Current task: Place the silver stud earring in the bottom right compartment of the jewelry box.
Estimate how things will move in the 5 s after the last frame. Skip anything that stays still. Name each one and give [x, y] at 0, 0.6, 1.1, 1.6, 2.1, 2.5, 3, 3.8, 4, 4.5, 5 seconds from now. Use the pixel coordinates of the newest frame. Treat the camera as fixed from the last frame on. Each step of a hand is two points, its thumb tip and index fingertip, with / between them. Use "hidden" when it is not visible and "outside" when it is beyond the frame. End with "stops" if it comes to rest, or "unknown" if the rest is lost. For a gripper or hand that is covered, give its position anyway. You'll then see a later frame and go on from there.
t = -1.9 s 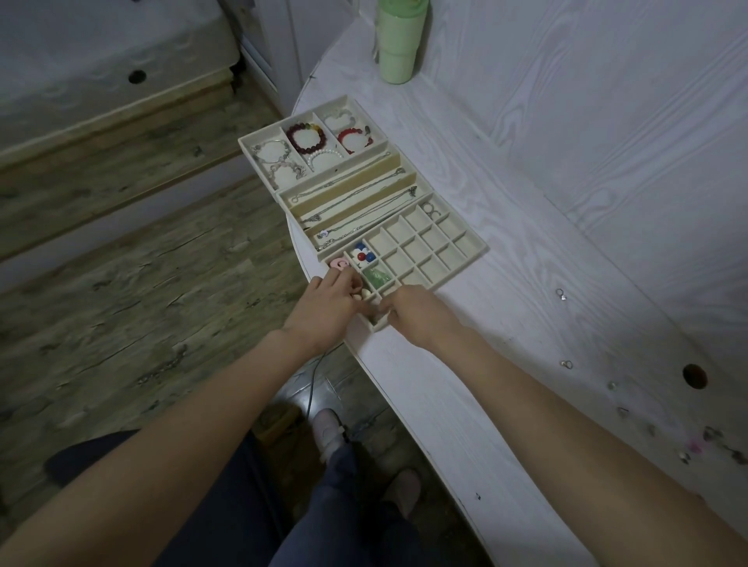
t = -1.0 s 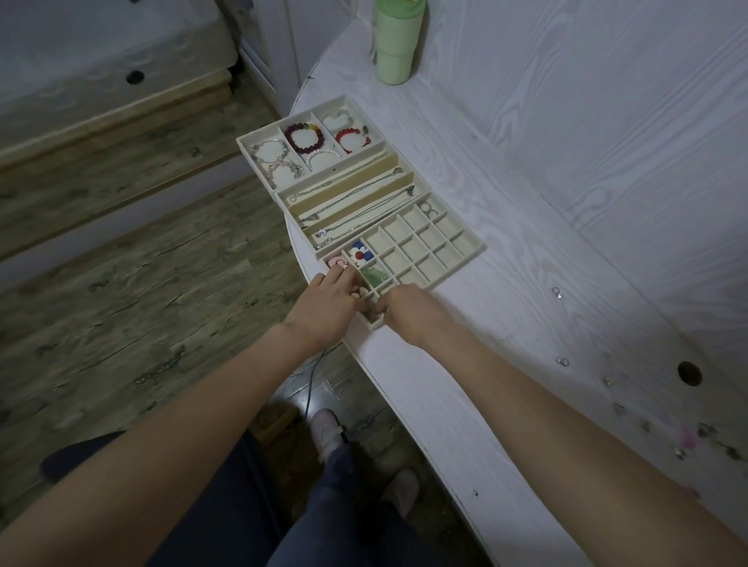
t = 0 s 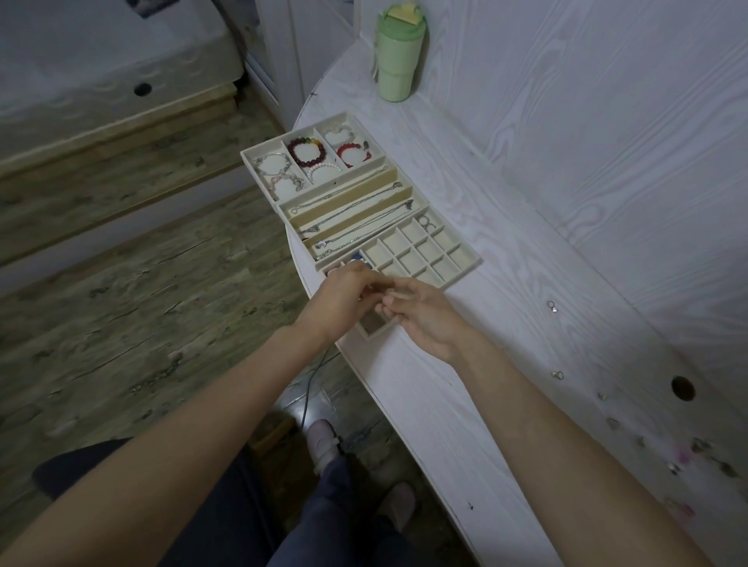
small silver stud earring: [382, 303] [374, 316] [383, 313] [379, 317] [375, 321] [374, 315] hidden hidden hidden hidden hidden
left hand: [384, 296]/[392, 278] [374, 298]/[373, 293] [362, 300]/[367, 298] [367, 304]/[357, 305] [347, 313]/[358, 302] [346, 321]/[373, 310] [347, 322]/[378, 310] [351, 321]/[384, 307] [353, 317]/[391, 298] [343, 337]/[378, 316] [352, 324]/[386, 314]
right hand: [382, 300]/[374, 283] [369, 311]/[372, 289] [387, 311]/[392, 307] [382, 309]/[381, 307] [385, 312]/[381, 308] [379, 313]/[376, 305] [396, 325]/[387, 307] [398, 316]/[393, 308] [397, 316]/[391, 303] [397, 318]/[390, 309] [398, 316]/[390, 312]

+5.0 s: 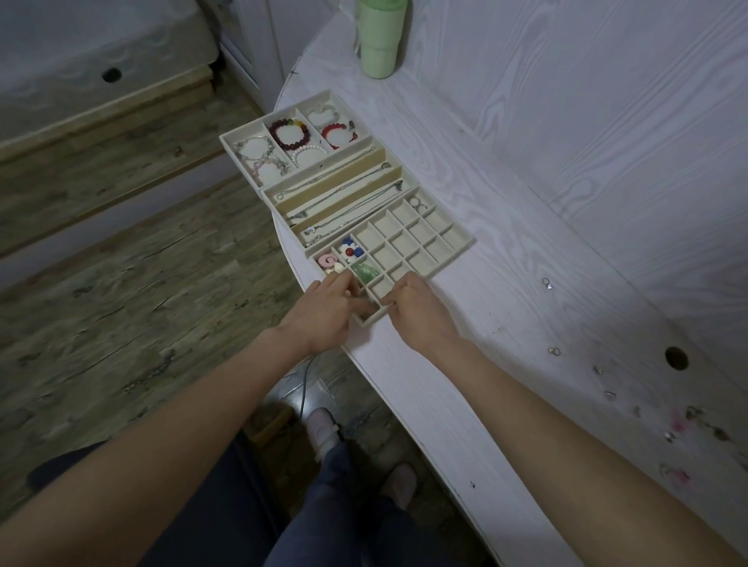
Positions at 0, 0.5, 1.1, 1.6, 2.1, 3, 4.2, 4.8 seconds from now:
silver stud earring: [547, 283] [547, 283] [547, 283] hidden hidden [411, 269] hidden hidden
silver stud earring: [554, 351] [554, 351] [554, 351] [554, 351] [554, 355] [421, 273] [389, 284] [381, 289]
left hand: [346, 312]/[380, 299] [350, 299]/[375, 286] [487, 283]/[498, 272] [529, 311]/[560, 286] [504, 333]/[508, 329] [414, 273]/[414, 266] [345, 270]/[357, 265] [336, 285]/[365, 278]
right hand: [393, 301]/[385, 297] [407, 299]/[395, 287] [551, 336]/[543, 306] [610, 392]/[605, 359] [558, 355]/[558, 351] [423, 268]/[419, 273] [394, 287]/[387, 284] [398, 287]/[385, 292]

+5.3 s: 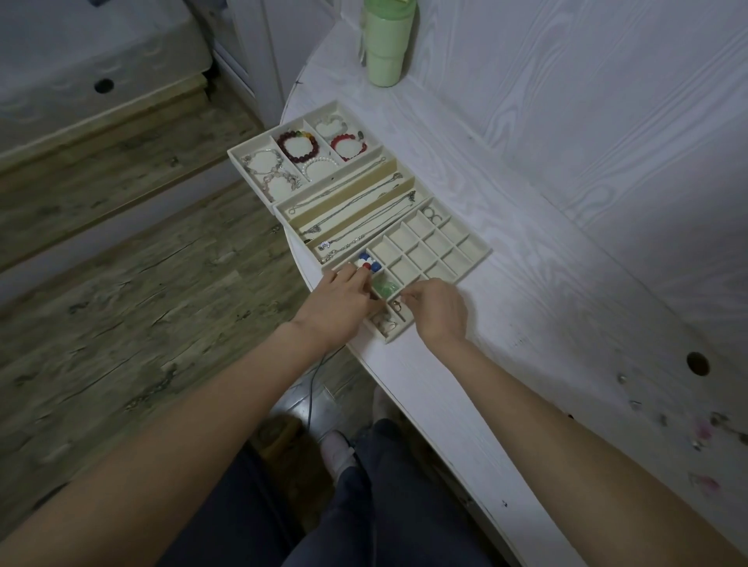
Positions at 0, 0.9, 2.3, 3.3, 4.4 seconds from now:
left hand: [360, 300]/[393, 289] [381, 297]/[387, 295] [380, 294]/[377, 296] [364, 296]/[395, 290] [364, 298]/[384, 284]

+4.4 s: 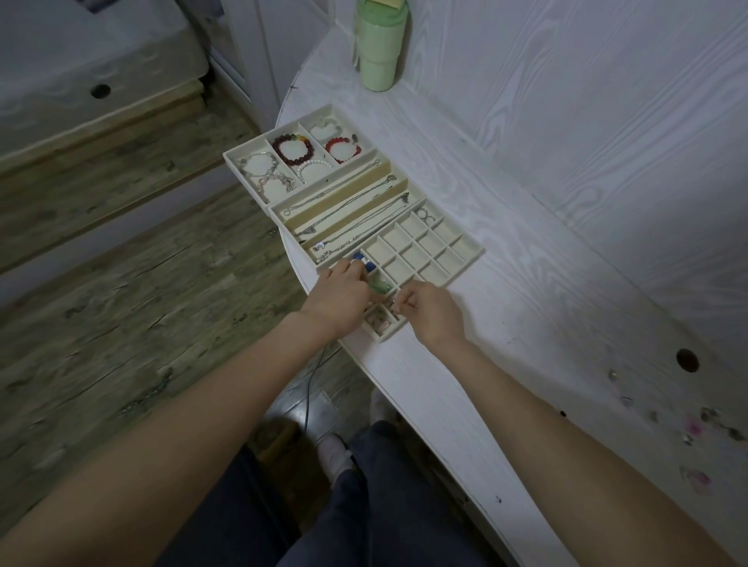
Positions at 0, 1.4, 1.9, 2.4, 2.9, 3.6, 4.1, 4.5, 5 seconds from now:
left hand: [358, 297]/[377, 284] [361, 294]/[384, 286] [374, 302]/[386, 296] [378, 305]/[399, 301] [382, 303]/[398, 297] [377, 306]/[401, 294] [379, 307]/[385, 298] [373, 311]/[387, 298] [441, 309]/[459, 301]
right hand: [405, 305]/[397, 309] [411, 300]/[407, 302] [413, 298]/[409, 300] [415, 301]/[399, 294] [426, 307]/[402, 293] [426, 308]/[402, 301] [421, 307]/[416, 305] [419, 307]/[409, 297] [505, 339]/[485, 323]

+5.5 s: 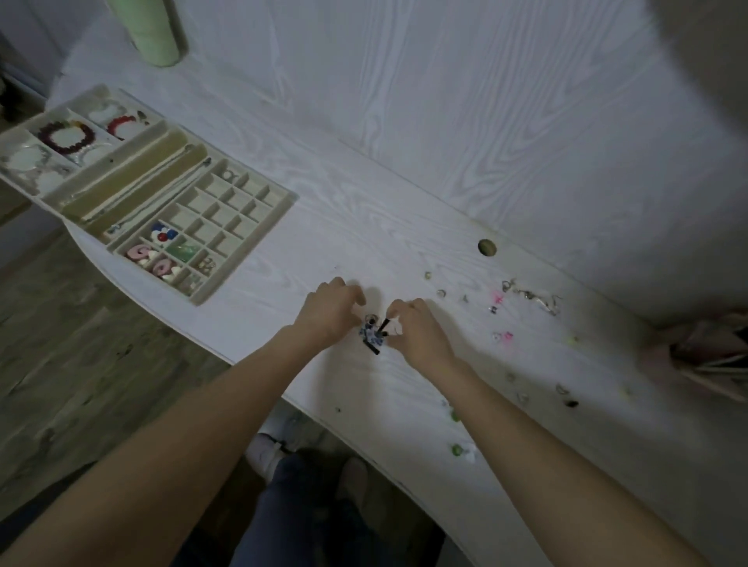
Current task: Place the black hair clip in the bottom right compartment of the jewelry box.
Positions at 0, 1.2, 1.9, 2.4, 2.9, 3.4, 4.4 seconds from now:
blue-white ornament with black tassels: [369, 326] [359, 288] [341, 260] [223, 192] [109, 196] [98, 173] [167, 213]
blue-white ornament with black tassels: [376, 338] [408, 313] [370, 253] [265, 218] [148, 182] [171, 198] hidden
left hand: [357, 315]/[358, 298] [348, 277]/[369, 279] [363, 238]/[365, 231] [225, 177]/[234, 168] [148, 165]/[152, 160] [130, 193]/[123, 187] [154, 207]/[164, 207]
right hand: [384, 336]/[388, 315] [405, 307]/[412, 316] [376, 231]/[363, 240] [262, 207]/[245, 199] [155, 181]/[153, 183] [170, 191]/[188, 200] [196, 199]/[191, 201]

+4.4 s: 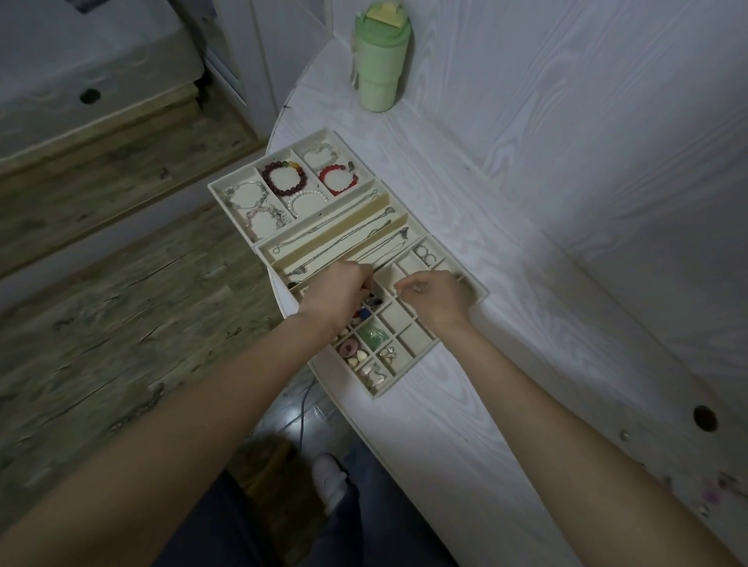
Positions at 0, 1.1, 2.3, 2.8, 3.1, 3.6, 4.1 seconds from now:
blue-white ornament with black tassels: hidden hidden [399, 273] [389, 280] [391, 279] [384, 281] [380, 290]
left hand: [359, 285]/[366, 285] [354, 298]/[366, 291] [350, 270]/[377, 265] [385, 283]/[390, 273] [387, 282]/[388, 277] [382, 266]/[375, 272] [369, 274]/[358, 278]
right hand: [402, 288]/[393, 285] [403, 293]/[378, 288] [400, 277]/[391, 265] [386, 270]/[381, 270] [395, 271]/[383, 271] [391, 288]/[379, 282] [397, 294]/[392, 293]

